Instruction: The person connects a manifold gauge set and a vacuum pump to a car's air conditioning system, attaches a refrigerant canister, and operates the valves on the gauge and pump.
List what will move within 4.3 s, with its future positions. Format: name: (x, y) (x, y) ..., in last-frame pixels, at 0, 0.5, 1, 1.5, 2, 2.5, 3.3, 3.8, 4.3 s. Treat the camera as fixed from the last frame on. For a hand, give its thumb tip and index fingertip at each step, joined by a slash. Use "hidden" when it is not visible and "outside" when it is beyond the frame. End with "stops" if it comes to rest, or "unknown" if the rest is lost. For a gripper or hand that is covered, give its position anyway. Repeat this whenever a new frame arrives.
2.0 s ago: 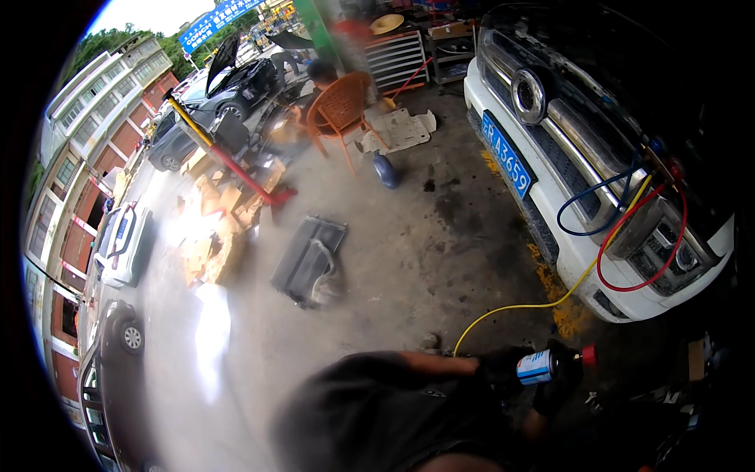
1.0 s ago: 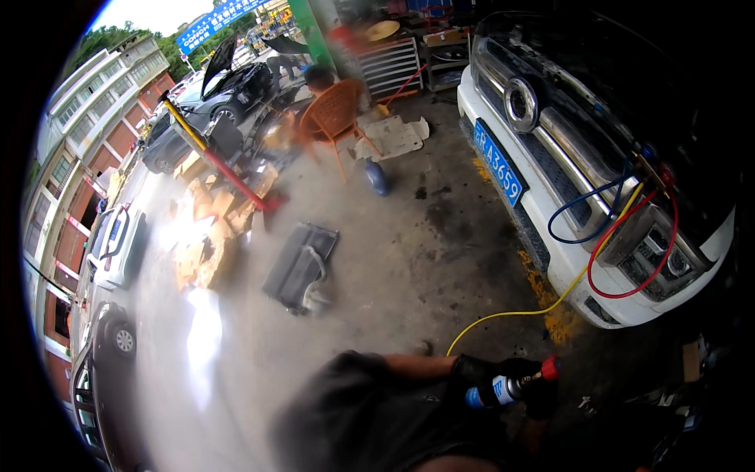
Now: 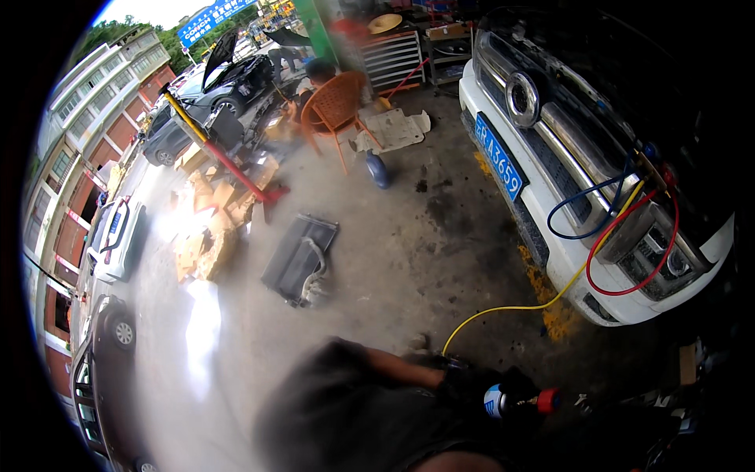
blue refrigerant can with red tap valve: (500, 400) (509, 359) (504, 334) (465, 329) (356, 306) (348, 256) (554, 87) (603, 95) (600, 90)
left hand: (495, 418)/(505, 403) (506, 377)/(515, 358) (514, 339)/(519, 319) (477, 337)/(479, 317) (365, 311)/(376, 302) (360, 241)/(370, 246) (558, 88)/(556, 69) (611, 97)/(610, 79) (608, 94)/(614, 86)
right hand: (523, 389)/(517, 383) (524, 355)/(519, 348) (485, 364)/(499, 342) (485, 313)/(493, 320) (374, 299)/(380, 300) (405, 281)/(410, 283) (511, 320)/(511, 322) (449, 363)/(444, 364) (420, 342)/(415, 338)

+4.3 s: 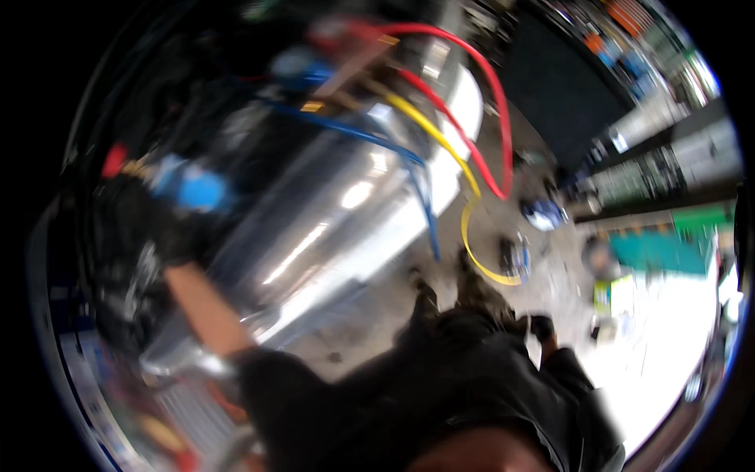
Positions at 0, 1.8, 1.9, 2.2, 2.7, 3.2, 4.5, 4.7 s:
blue refrigerant can with red tap valve: (183, 184) (176, 170) stops
left hand: (184, 161)/(165, 147) (367, 142)/(344, 103) (372, 143)/(350, 105) (372, 145)/(356, 104) (375, 145)/(354, 104) (366, 140)/(348, 104) (384, 151)/(383, 108) (384, 151)/(384, 107)
right hand: (530, 314)/(528, 320) (354, 79)/(348, 61) (358, 77)/(358, 60) (350, 79)/(351, 60) (360, 80)/(355, 58) (362, 77)/(353, 54) (334, 84)/(359, 65) (326, 85)/(326, 63)

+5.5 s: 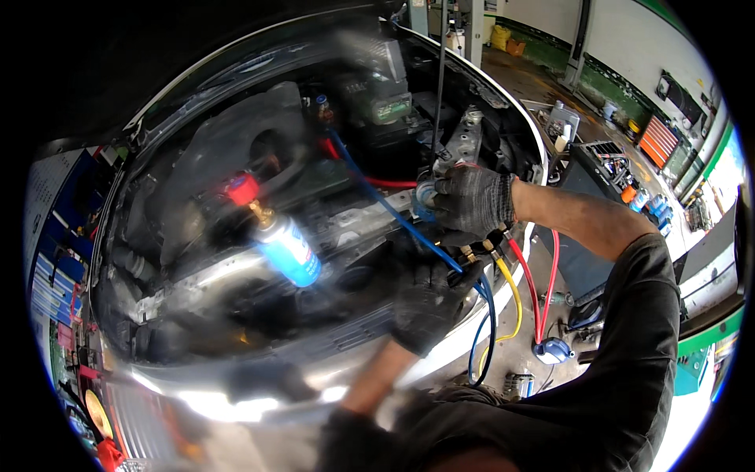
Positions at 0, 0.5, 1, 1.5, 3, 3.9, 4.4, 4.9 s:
manifold gauge set with red and blue valves: (458, 212) (459, 212) (461, 208) (456, 209) (455, 211) (456, 211) (455, 202) (445, 193)
left hand: (468, 297)/(478, 263) (470, 295)/(481, 260) (466, 293)/(480, 260) (463, 289)/(477, 260) (467, 287)/(483, 259) (464, 289)/(482, 262) (447, 285)/(467, 257) (405, 270)/(414, 236)
right hand: (445, 236)/(444, 212) (450, 227)/(455, 215) (440, 228)/(452, 216) (443, 223)/(452, 218) (443, 237)/(444, 211) (445, 221)/(452, 206) (500, 219)/(516, 219) (483, 468)/(480, 471)

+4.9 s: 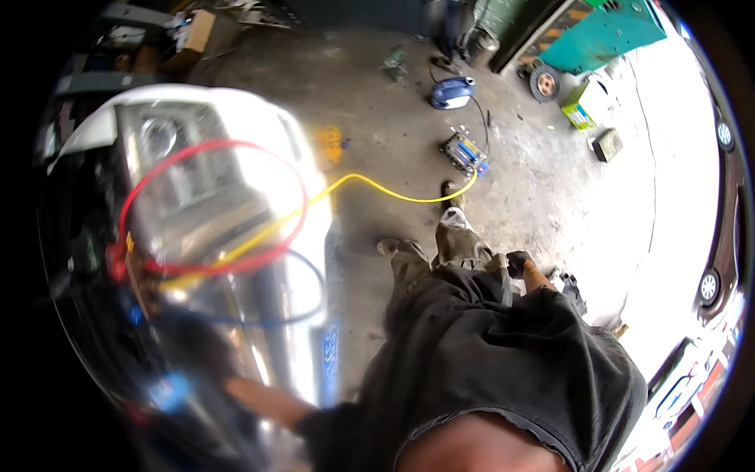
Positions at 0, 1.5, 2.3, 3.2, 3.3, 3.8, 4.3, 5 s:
yellow charging hose: (324, 192) (365, 170) (361, 182) (366, 174) (367, 167) (370, 160) (372, 158) (365, 161)
left hand: (180, 326)/(154, 321) (399, 376)/(398, 373) (466, 183)/(464, 179) (473, 192)/(467, 197) (475, 192)/(471, 197) (474, 197)/(472, 204) (477, 195)/(474, 200) (472, 189)/(470, 194)
right hand: (506, 253)/(506, 259) (472, 172)/(467, 173) (467, 178)/(467, 174) (470, 173)/(464, 173) (470, 172)/(464, 173) (473, 170)/(468, 173) (486, 179)/(469, 183) (479, 177)/(465, 176)

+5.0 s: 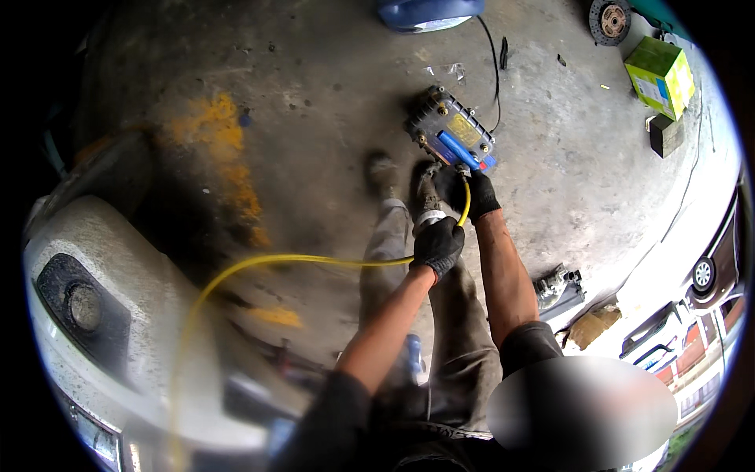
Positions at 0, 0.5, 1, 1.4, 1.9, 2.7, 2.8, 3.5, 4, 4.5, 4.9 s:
yellow charging hose: (226, 274) (235, 285) (234, 286) (240, 288) (239, 287) outside hidden outside outside hidden hidden
left hand: (459, 225)/(453, 226) (458, 224)/(454, 224) (465, 225)/(459, 229) (463, 227)/(459, 231) (462, 238)/(458, 243) outside outside outside outside outside outside
right hand: (471, 164)/(447, 165) (464, 163)/(453, 163) (464, 162)/(451, 163) (462, 163)/(452, 166) (474, 175)/(461, 179) outside outside outside outside outside outside

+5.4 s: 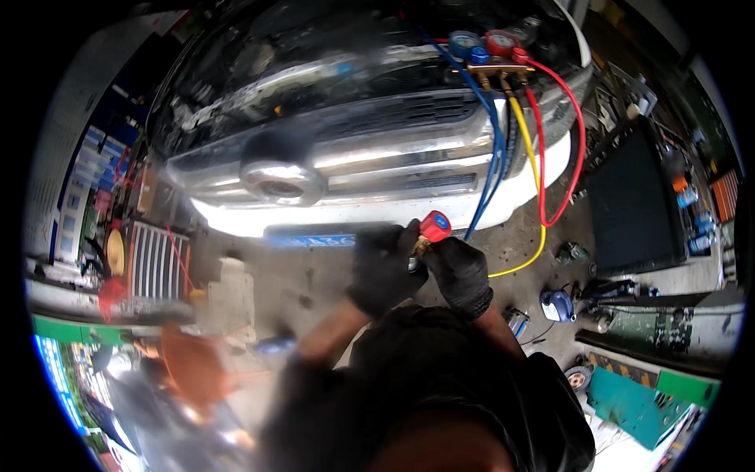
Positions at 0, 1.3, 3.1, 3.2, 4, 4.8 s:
blue refrigerant can with red tap valve: (413, 260) (359, 294) (386, 282) (389, 282) (407, 254) (414, 241)
yellow charging hose: (543, 224) hidden (525, 207) (525, 200) (526, 219) (542, 240)
left hand: (420, 263)/(415, 229) (382, 291)/(364, 272) (407, 290)/(396, 257) (409, 291)/(399, 257) (405, 263)/(392, 230) (411, 236)/(421, 233)
right hand: (423, 257)/(429, 245) (378, 275)/(377, 268) (410, 239)/(409, 235) (414, 238)/(413, 235) (450, 245)/(446, 237) (426, 302)/(428, 284)

